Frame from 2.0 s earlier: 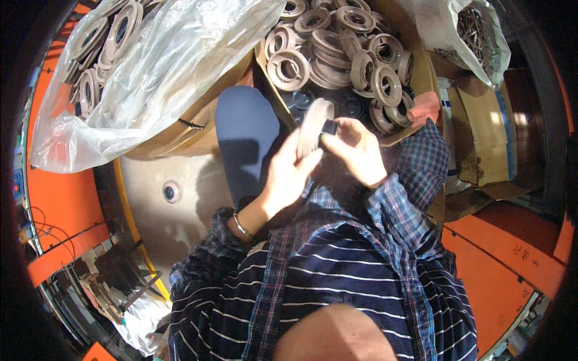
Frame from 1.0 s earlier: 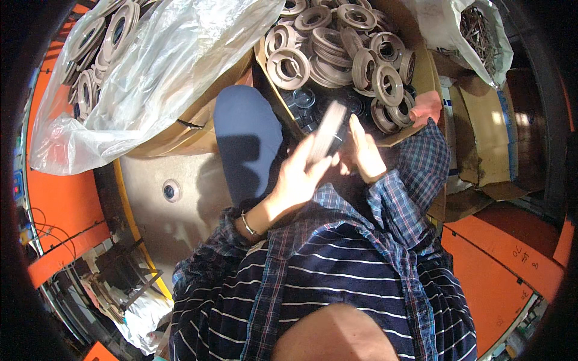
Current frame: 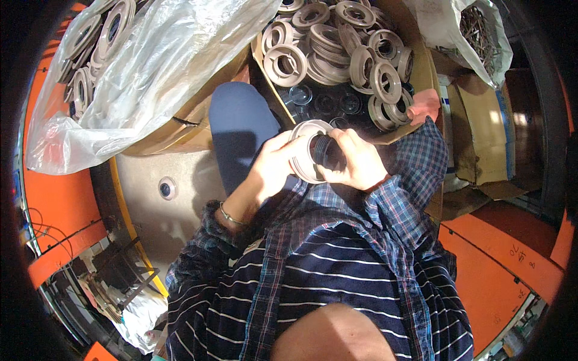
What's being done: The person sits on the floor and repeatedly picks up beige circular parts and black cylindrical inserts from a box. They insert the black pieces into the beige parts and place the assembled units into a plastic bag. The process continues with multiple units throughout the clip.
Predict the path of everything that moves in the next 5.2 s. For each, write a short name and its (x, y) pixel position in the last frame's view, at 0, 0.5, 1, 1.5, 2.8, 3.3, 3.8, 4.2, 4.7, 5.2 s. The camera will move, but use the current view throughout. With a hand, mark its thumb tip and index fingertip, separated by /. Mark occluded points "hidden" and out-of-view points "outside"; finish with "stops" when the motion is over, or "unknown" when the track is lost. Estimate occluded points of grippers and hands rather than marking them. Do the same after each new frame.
beige plastic ring: (312, 151) (325, 135) (321, 133) (329, 134) (333, 129) (276, 94) hidden hidden hidden hidden
black cylindrical insert: (325, 151) (334, 144) (332, 143) hidden hidden (264, 127) hidden hidden hidden hidden
beige plastic ring: (387, 82) (387, 82) (387, 82) (387, 82) (387, 82) (387, 82) (392, 78) (306, 137) (300, 138) (331, 141)
black cylindrical insert: hidden hidden hidden hidden hidden hidden hidden hidden (343, 110) (336, 127)
left hand: (302, 139)/(312, 132) (326, 163)/(317, 133) (322, 159)/(312, 133) (329, 163)/(320, 135) (328, 166)/(320, 138) (278, 143)/(264, 114) unknown
right hand: (320, 166)/(333, 131) (339, 127)/(329, 140) (333, 133)/(333, 138) (334, 138)/(340, 132) (333, 142)/(337, 130) (358, 115)/(358, 126) (396, 75)/(396, 78) (323, 121)/(345, 110) (341, 132)/(349, 97) (349, 125)/(326, 135)

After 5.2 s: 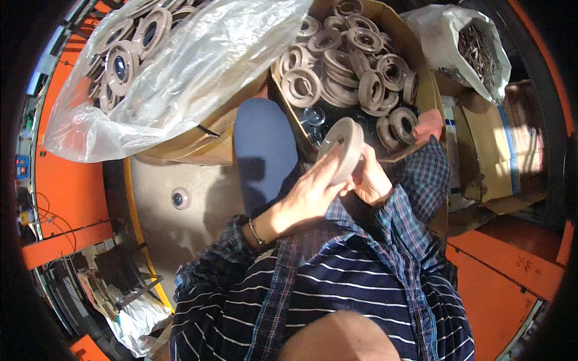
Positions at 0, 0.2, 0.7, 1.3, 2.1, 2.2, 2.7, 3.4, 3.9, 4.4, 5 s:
beige plastic ring: (340, 152) (329, 147) (336, 148) (347, 152) (337, 156) (337, 157) (219, 64) hidden hidden hidden hidden
black cylindrical insert: (346, 144) (342, 150) (344, 158) (345, 160) (346, 163) (345, 163) (235, 63) hidden hidden hidden hidden
beige plastic ring: (404, 125) (404, 125) (404, 125) (404, 125) (404, 125) (404, 125) (405, 122) (325, 141) (344, 149) hidden hidden
beige plastic ring: hidden hidden hidden hidden hidden hidden hidden (402, 121) (402, 121) (402, 120) (301, 144)
left hand: (343, 184)/(338, 150) (329, 160)/(326, 139) (336, 174)/(331, 149) (341, 176)/(337, 146) (329, 169)/(326, 148) (331, 171)/(327, 150) (227, 111)/(202, 86) (310, 142)/(320, 130) (335, 185)/(341, 156) (160, 36)/(144, 11) (302, 159)/(301, 147)
right hand: (357, 142)/(337, 151) (335, 167)/(347, 137) (345, 151)/(345, 148) (365, 136)/(338, 154) (333, 171)/(351, 153) (334, 168)/(350, 157) (386, 119)/(386, 128) (332, 165)/(341, 119) (360, 139)/(333, 159) (389, 118)/(399, 118) (342, 130)/(345, 124)

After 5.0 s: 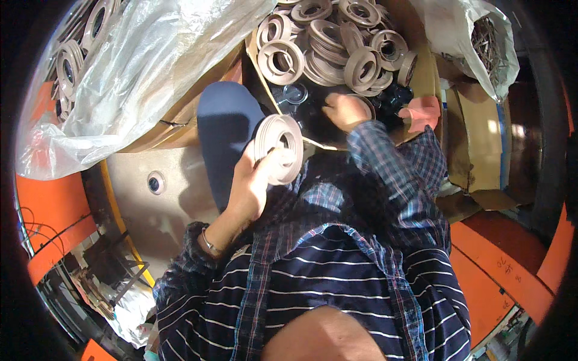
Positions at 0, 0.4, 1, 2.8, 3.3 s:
beige plastic ring: (278, 149) (284, 148) (302, 151) hidden hidden
beige plastic ring: (363, 110) (363, 110) (363, 110) (352, 115) (296, 137)
left hand: (280, 154)/(279, 137) (281, 149)/(284, 134) (304, 153)/(304, 127) unknown
right hand: (327, 110)/(330, 103) (308, 105)/(309, 100) (320, 166)/(323, 122) (344, 133)/(352, 121) (349, 114)/(351, 107)

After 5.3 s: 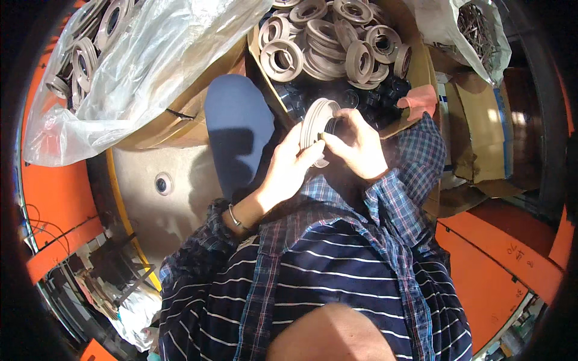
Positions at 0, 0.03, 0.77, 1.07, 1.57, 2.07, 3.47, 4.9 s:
beige plastic ring: (318, 128) (318, 129) (316, 127) (333, 130) (319, 130) hidden hidden hidden
black cylindrical insert: (331, 129) (332, 130) (332, 132) (327, 130) (316, 125) hidden hidden hidden
beige plastic ring: (282, 60) (282, 60) (282, 60) (282, 60) (282, 60) (279, 60) (303, 137) (317, 118)
black cylindrical insert: hidden hidden hidden hidden hidden hidden (322, 137) (329, 127)
left hand: (321, 146)/(317, 122) (319, 144)/(316, 122) (317, 141)/(312, 119) (325, 155)/(318, 122) (307, 169)/(321, 135) unknown
right hand: (323, 141)/(337, 113) (322, 143)/(336, 114) (329, 140)/(340, 119) (342, 119)/(322, 138) (332, 130)/(312, 116) (287, 64)/(303, 48) (314, 135)/(320, 103) (318, 142)/(338, 105)

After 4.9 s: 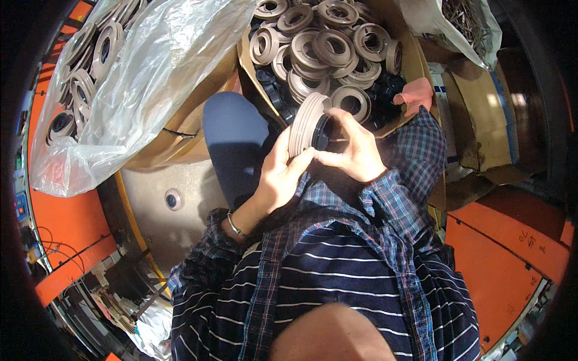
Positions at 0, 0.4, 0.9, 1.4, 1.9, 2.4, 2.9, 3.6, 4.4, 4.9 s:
beige plastic ring: (309, 125) (326, 134) (89, 37) hidden hidden hidden hidden hidden hidden hidden
beige plastic ring: (350, 105) (350, 105) (349, 107) (297, 129) (294, 129) (301, 128) (316, 128) (313, 130) (327, 131) (328, 130)
black cylindrical insert: hidden hidden hidden hidden (336, 92) (316, 129) (329, 136) (329, 131) hidden hidden
left hand: (311, 156)/(302, 127) (313, 171)/(322, 137) (161, 46)/(120, 14) (295, 132)/(296, 118) (293, 127)/(295, 115) (301, 135)/(304, 117) (319, 153)/(310, 125) (317, 148)/(312, 124) (329, 162)/(323, 127) (328, 168)/(330, 133)
right hand: (314, 149)/(329, 110) (348, 112)/(317, 150) (355, 103)/(367, 96) (344, 104)/(346, 101) (344, 99)/(344, 95) (321, 150)/(320, 109) (330, 132)/(329, 114) (322, 142)/(336, 121) (341, 120)/(326, 132) (334, 136)/(327, 123)

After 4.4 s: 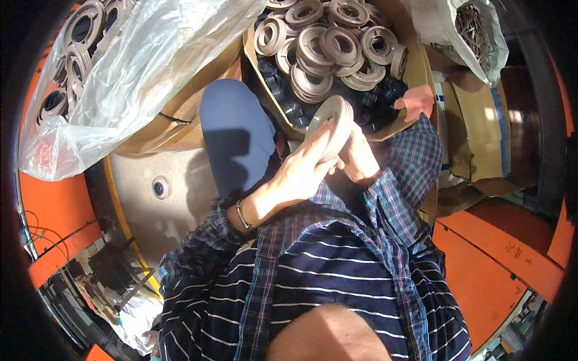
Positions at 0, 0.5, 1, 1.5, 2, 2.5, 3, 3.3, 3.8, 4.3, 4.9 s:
beige plastic ring: (340, 45) (340, 45) (341, 45) (305, 112) (301, 130) (297, 128) (315, 119) (318, 121) (332, 138) (313, 138) (329, 140)
black cylindrical insert: hidden hidden hidden hidden hidden (342, 90) (328, 121) (331, 123) (329, 130) (327, 137) (326, 134)
right hand: (344, 119)/(327, 130) (337, 134)/(330, 120) (335, 71)/(347, 55) (335, 114)/(334, 104) (360, 116)/(364, 110) (341, 108)/(353, 104) (324, 138)/(332, 107) (330, 134)/(336, 116) (344, 124)/(319, 132) (311, 147)/(330, 122) (337, 150)/(320, 124)

